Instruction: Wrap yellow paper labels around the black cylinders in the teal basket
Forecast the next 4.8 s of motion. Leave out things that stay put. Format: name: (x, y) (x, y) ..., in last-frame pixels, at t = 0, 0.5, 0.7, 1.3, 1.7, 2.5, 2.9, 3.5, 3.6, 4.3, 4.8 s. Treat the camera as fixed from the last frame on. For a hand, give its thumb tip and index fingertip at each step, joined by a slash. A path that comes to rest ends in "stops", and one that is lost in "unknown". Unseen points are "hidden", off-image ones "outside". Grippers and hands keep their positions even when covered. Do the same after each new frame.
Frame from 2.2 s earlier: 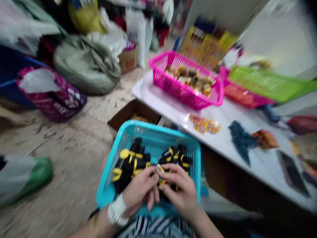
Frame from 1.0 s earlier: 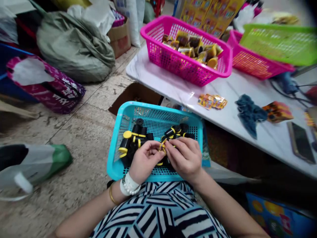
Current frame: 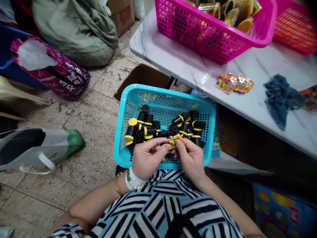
black cylinder with yellow cap: (145, 110) (145, 110) (145, 110) (145, 110) (145, 110) (145, 110) (143, 108) (175, 128) (178, 133) (183, 138) (173, 140)
yellow printed label: (173, 142) (171, 143) (172, 142) (171, 141) (169, 143) (164, 141) (158, 142) (164, 138) (167, 137) (167, 138) (165, 135)
left hand: (169, 145)/(170, 141) (164, 143)/(164, 143) (162, 141)/(163, 140) (162, 140)/(160, 142) (162, 141)/(162, 137) (163, 144)/(162, 146) (156, 141)/(153, 143) (161, 134)/(159, 137) (165, 134)/(162, 137) (167, 136)/(163, 137) (175, 148)/(168, 135)
right hand: (177, 141)/(173, 148) (176, 143)/(173, 152) (176, 143)/(173, 152) (173, 146)/(173, 156) (169, 148)/(167, 152) (170, 143)/(170, 153) (145, 112)/(139, 105) (179, 131)/(176, 125) (182, 133)/(177, 128) (176, 146)/(182, 127) (174, 151)/(179, 132)

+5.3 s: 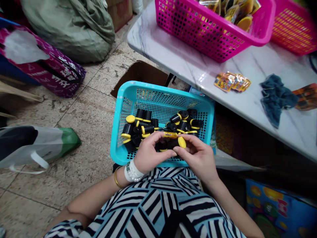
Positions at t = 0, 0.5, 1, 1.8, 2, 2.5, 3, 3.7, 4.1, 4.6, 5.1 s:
black cylinder with yellow cap: (176, 143) (179, 137) (180, 139) (180, 149) (176, 146) (174, 146) (175, 144) (175, 147) (178, 145) (177, 148) (175, 148)
yellow printed label: (170, 135) (165, 136) (168, 137) (170, 144) (169, 143) (169, 144) (171, 143) (172, 146) stops
left hand: (174, 147)/(171, 137) (167, 136)/(165, 138) (165, 134)/(166, 136) (179, 150)/(177, 142) (178, 147)/(175, 144) (177, 146)/(177, 141) (176, 143)/(172, 141) (178, 152)/(179, 144) (180, 147)/(175, 145) (177, 140)/(174, 145) (175, 138)/(173, 149)
right hand: (176, 148)/(178, 138) (180, 141)/(180, 130) (177, 143)/(182, 134) (185, 148)/(179, 142) (183, 145)/(177, 142) (177, 151)/(178, 140) (178, 151)/(178, 140) (179, 151)/(180, 142) (184, 149)/(181, 137) (180, 151)/(181, 146) (178, 150)/(178, 144)

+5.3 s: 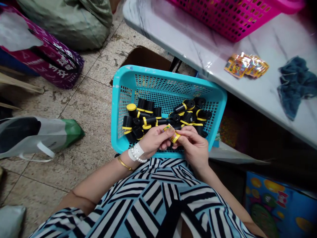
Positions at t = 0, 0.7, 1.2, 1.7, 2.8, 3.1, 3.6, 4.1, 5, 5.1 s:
black cylinder with yellow cap: (173, 136) (174, 134) (175, 133) (178, 139) (179, 140) (180, 139) (187, 148) (198, 157) (196, 144) (195, 143)
yellow printed label: (171, 133) (173, 133) (174, 132) (176, 138) (178, 139) (178, 137) (185, 147) (196, 155) (194, 141) (193, 141)
left hand: (177, 128)/(173, 137) (175, 128)/(175, 132) (174, 127)/(174, 128) (178, 135)/(175, 138) (183, 147)/(182, 136) (180, 139)/(177, 132) (187, 141)/(179, 142) (205, 161)/(186, 162) (199, 137)/(189, 144) (197, 135)/(187, 144)
right hand: (178, 139)/(178, 133) (178, 142)/(180, 133) (180, 140)/(181, 131) (181, 144)/(181, 133) (186, 141)/(183, 133) (184, 146)/(187, 135) (191, 154)/(189, 139) (198, 159)/(199, 147) (194, 152)/(198, 137) (191, 151)/(195, 134)

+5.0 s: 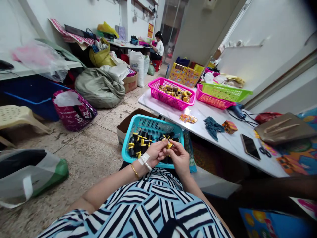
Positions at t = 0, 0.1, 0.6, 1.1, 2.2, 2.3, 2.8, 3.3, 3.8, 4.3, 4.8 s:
yellow printed label: hidden hidden hidden hidden (158, 141) (158, 146) (158, 146) (160, 145) (158, 146) (153, 145) (156, 147)
left hand: (168, 139)/(167, 147) (168, 138)/(166, 147) (160, 137)/(162, 143) unknown
right hand: (169, 149)/(170, 143) (167, 149)/(169, 142) (166, 146)/(165, 141) (187, 99)/(186, 99) (160, 146)/(160, 137) (161, 144)/(163, 136) (158, 144)/(159, 150) (162, 142)/(161, 153) (158, 147)/(158, 152) (162, 142)/(162, 144) (164, 146)/(168, 142)

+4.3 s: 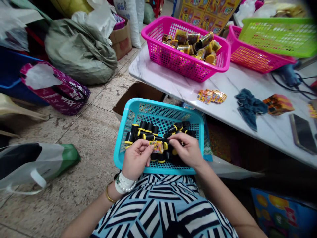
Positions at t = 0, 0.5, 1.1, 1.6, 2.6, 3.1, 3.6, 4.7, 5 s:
yellow printed label: (157, 147) (162, 149) (164, 143) (166, 143) (169, 143) (169, 146) (169, 146) (168, 146) (166, 147)
black cylinder with yellow cap: hidden (177, 135) (178, 143) (177, 143) (177, 143) (172, 147) (170, 147) (169, 148) (167, 150)
left hand: (157, 146)/(152, 149) (160, 145)/(155, 147) (163, 142)/(161, 143) (165, 140)/(163, 143) (164, 140)/(163, 139) (176, 147)/(174, 143) (169, 143)/(169, 144) (170, 144)/(169, 152) (169, 143)/(168, 151)
right hand: (171, 140)/(170, 141) (172, 137)/(177, 130) (182, 146)/(180, 137) (179, 146)/(178, 138) (178, 147)/(178, 137) (173, 152)/(173, 137) (175, 152)/(175, 142) (173, 151)/(173, 147) (172, 151)/(172, 150)

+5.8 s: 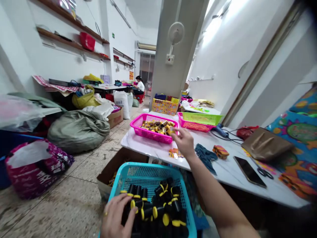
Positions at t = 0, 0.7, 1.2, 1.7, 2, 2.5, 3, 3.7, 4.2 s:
teal plastic basket: (150, 204) (152, 207) (147, 216) (146, 233) (145, 219) outside outside (153, 213) (151, 214)
left hand: (133, 210)/(132, 200) (125, 200)/(123, 197) (119, 204)/(113, 210) outside (103, 234)/(102, 237) outside outside (124, 218)/(109, 224) (121, 235)/outside
right hand: (173, 135)/(174, 131) (192, 192)/(189, 190) (187, 172)/(196, 156) (189, 178)/(196, 157) (190, 173)/(195, 157) (192, 172)/(195, 159) (190, 172)/(194, 157) (192, 173)/(191, 157) (183, 167)/(181, 156)

